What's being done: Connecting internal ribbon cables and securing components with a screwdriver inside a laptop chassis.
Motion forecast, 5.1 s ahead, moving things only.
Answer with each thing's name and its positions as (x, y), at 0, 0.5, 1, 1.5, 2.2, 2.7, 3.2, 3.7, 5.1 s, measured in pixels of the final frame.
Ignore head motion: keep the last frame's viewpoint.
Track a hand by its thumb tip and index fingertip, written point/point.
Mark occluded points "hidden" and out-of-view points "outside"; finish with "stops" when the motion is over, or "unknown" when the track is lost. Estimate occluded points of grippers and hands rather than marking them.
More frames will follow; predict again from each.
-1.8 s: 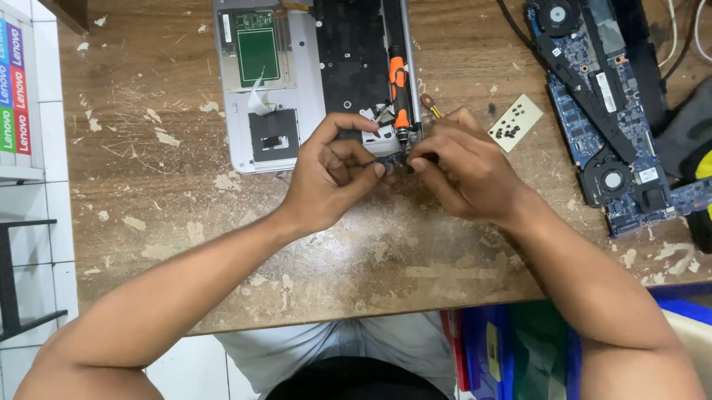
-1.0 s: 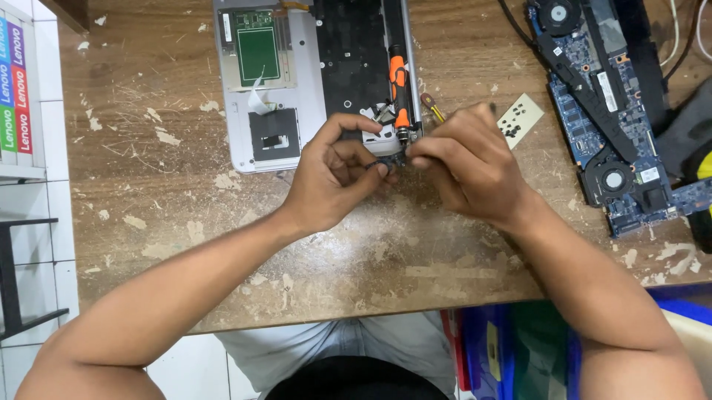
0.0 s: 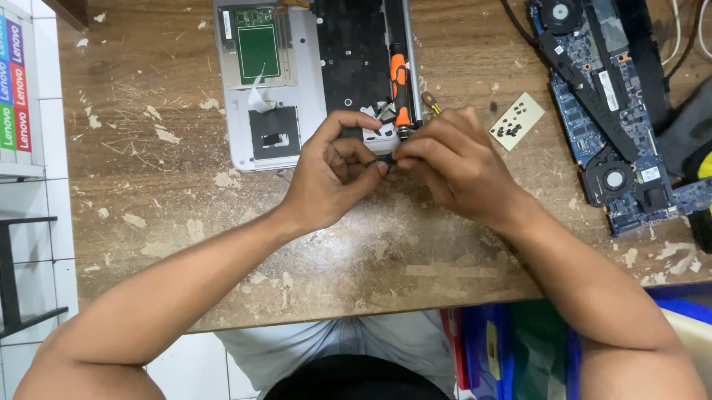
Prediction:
left hand: (381, 169)/(379, 126) (385, 170)/(383, 127) (383, 170)/(380, 127) (382, 163)/(381, 129) (391, 170)/(381, 132) (390, 173)/(387, 124) (397, 193)/(394, 124) (397, 189)/(396, 135) (396, 189)/(389, 147)
right hand: (396, 156)/(398, 155) (402, 157)/(402, 153) (416, 137)/(416, 134) (397, 159)/(397, 153) (394, 158)/(392, 153) (400, 152)/(396, 150) (404, 157)/(394, 156) (409, 161)/(403, 160) (395, 172)/(393, 169)

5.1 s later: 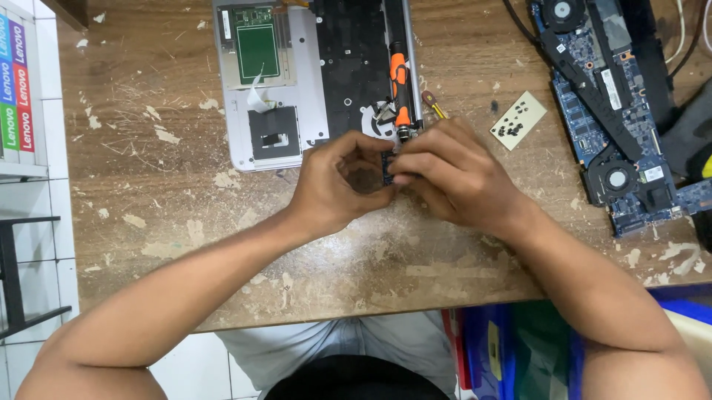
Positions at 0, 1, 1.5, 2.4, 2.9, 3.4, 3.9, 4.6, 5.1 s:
small blue circuit board: (387, 168) (388, 149) (385, 149) (387, 152) (385, 152) (386, 153) (385, 153) (388, 154) (386, 159)
small black brush: hidden hidden (423, 152) (432, 145) (428, 143) (434, 149) (429, 152) (424, 157) (432, 166)
left hand: (397, 190)/(390, 148) (384, 163)/(385, 128) (387, 161)/(386, 128) (383, 160)/(381, 125) (380, 158)/(379, 125) (382, 161)/(381, 126) (389, 166)/(388, 133) stops
right hand: (396, 173)/(393, 170) (401, 152)/(400, 149) (402, 157)/(398, 158) (416, 145)/(413, 143) (410, 143)/(405, 147) (414, 150)/(409, 146) (401, 159)/(400, 158) (406, 159)/(407, 157) (407, 165)/(399, 163)

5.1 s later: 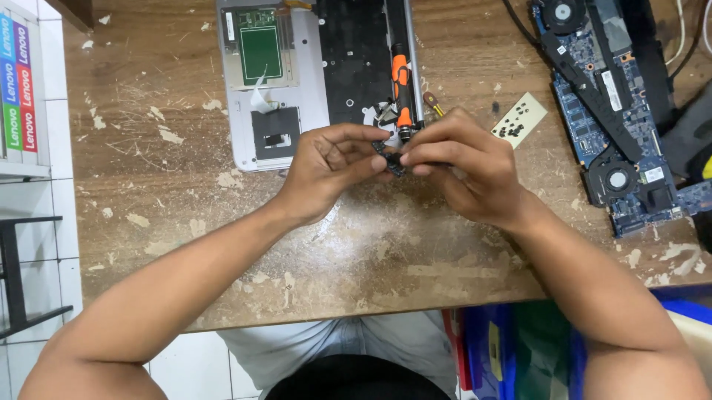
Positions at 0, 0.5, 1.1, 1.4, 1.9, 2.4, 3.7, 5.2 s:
small black brush: (434, 164) (445, 137) (436, 142) (433, 153) (433, 147) (421, 155) (442, 140) (423, 151)
left hand: (387, 161)/(391, 133) (388, 167)/(386, 137) (391, 170)/(387, 140) (392, 170)/(388, 139) (395, 177)/(393, 150) (395, 176)/(391, 148) (387, 161)/(378, 134) (396, 179)/(395, 149)
right hand: (409, 164)/(401, 161) (424, 139)/(416, 140) (420, 142)/(417, 140) (416, 155)/(407, 155) (416, 154)/(413, 152) (403, 158)/(403, 159) (424, 142)/(418, 139) (403, 156)/(400, 155)

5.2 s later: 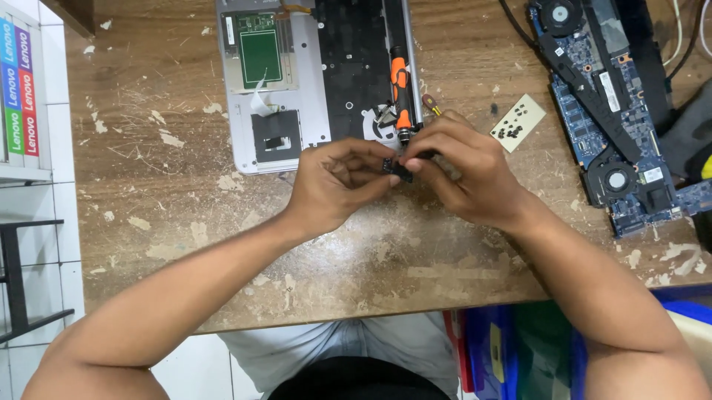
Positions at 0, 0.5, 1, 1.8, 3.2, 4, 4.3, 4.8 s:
small black brush: (423, 156) (421, 152) (427, 164) (433, 150) (437, 149) (424, 168) (425, 166) (424, 160)
right hand: (403, 160)/(400, 160) (405, 154)/(407, 153) (411, 167)/(409, 164) (419, 147)/(418, 146) (417, 151)/(412, 150) (406, 167)/(402, 167) (407, 165)/(404, 165) (406, 163)/(399, 161)

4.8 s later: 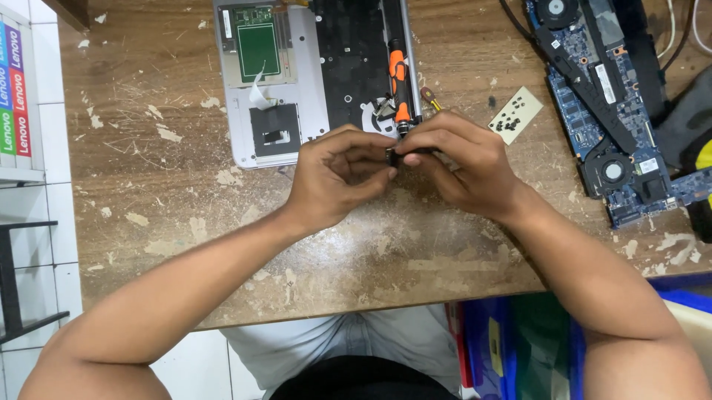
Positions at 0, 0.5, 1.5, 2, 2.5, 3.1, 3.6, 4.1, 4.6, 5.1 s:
small blue circuit board: (392, 157) (398, 153) (395, 152) (390, 143) (389, 141) (389, 146) (392, 150) (391, 154) (390, 149) (389, 144)
small black brush: (422, 151) (429, 147) (425, 136) hidden hidden (437, 138) (431, 146) (425, 133) stops
left hand: (391, 175)/(393, 142) (397, 174)/(398, 139) (389, 162)/(395, 130) (385, 153)/(387, 122) (383, 152)/(388, 121) (386, 153)/(390, 120) (388, 158)/(395, 124) (388, 162)/(399, 130) (382, 153)/(397, 123) (374, 144)/(394, 116)
right hand: (404, 154)/(397, 152) (411, 148)/(408, 145) (410, 136)/(411, 135) (407, 157)/(406, 156) (402, 160)/(399, 159) (417, 138)/(414, 136) (411, 148)/(404, 147) (415, 135)/(405, 139) (406, 141)/(402, 133) (401, 145)/(402, 139)

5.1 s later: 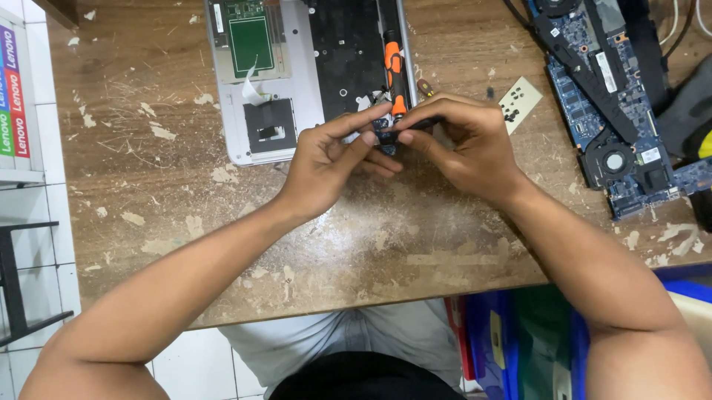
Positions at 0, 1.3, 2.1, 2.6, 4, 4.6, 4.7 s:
small blue circuit board: (385, 136) (384, 145) (388, 145) (387, 146) (392, 151) stops
small black brush: (418, 126) (415, 142) (427, 138) (416, 144) (434, 125) (422, 137) (436, 138)
left hand: (370, 136)/(389, 107) (393, 172)/(390, 114) (395, 173)/(396, 117) (395, 174)/(395, 119) (396, 179)/(399, 122) stops
right hand: (397, 136)/(398, 131) (393, 146)/(391, 144) (403, 143)/(403, 138) (392, 149)/(393, 146) (414, 134)/(412, 133) (400, 136)/(402, 135) (406, 142)/(407, 139)

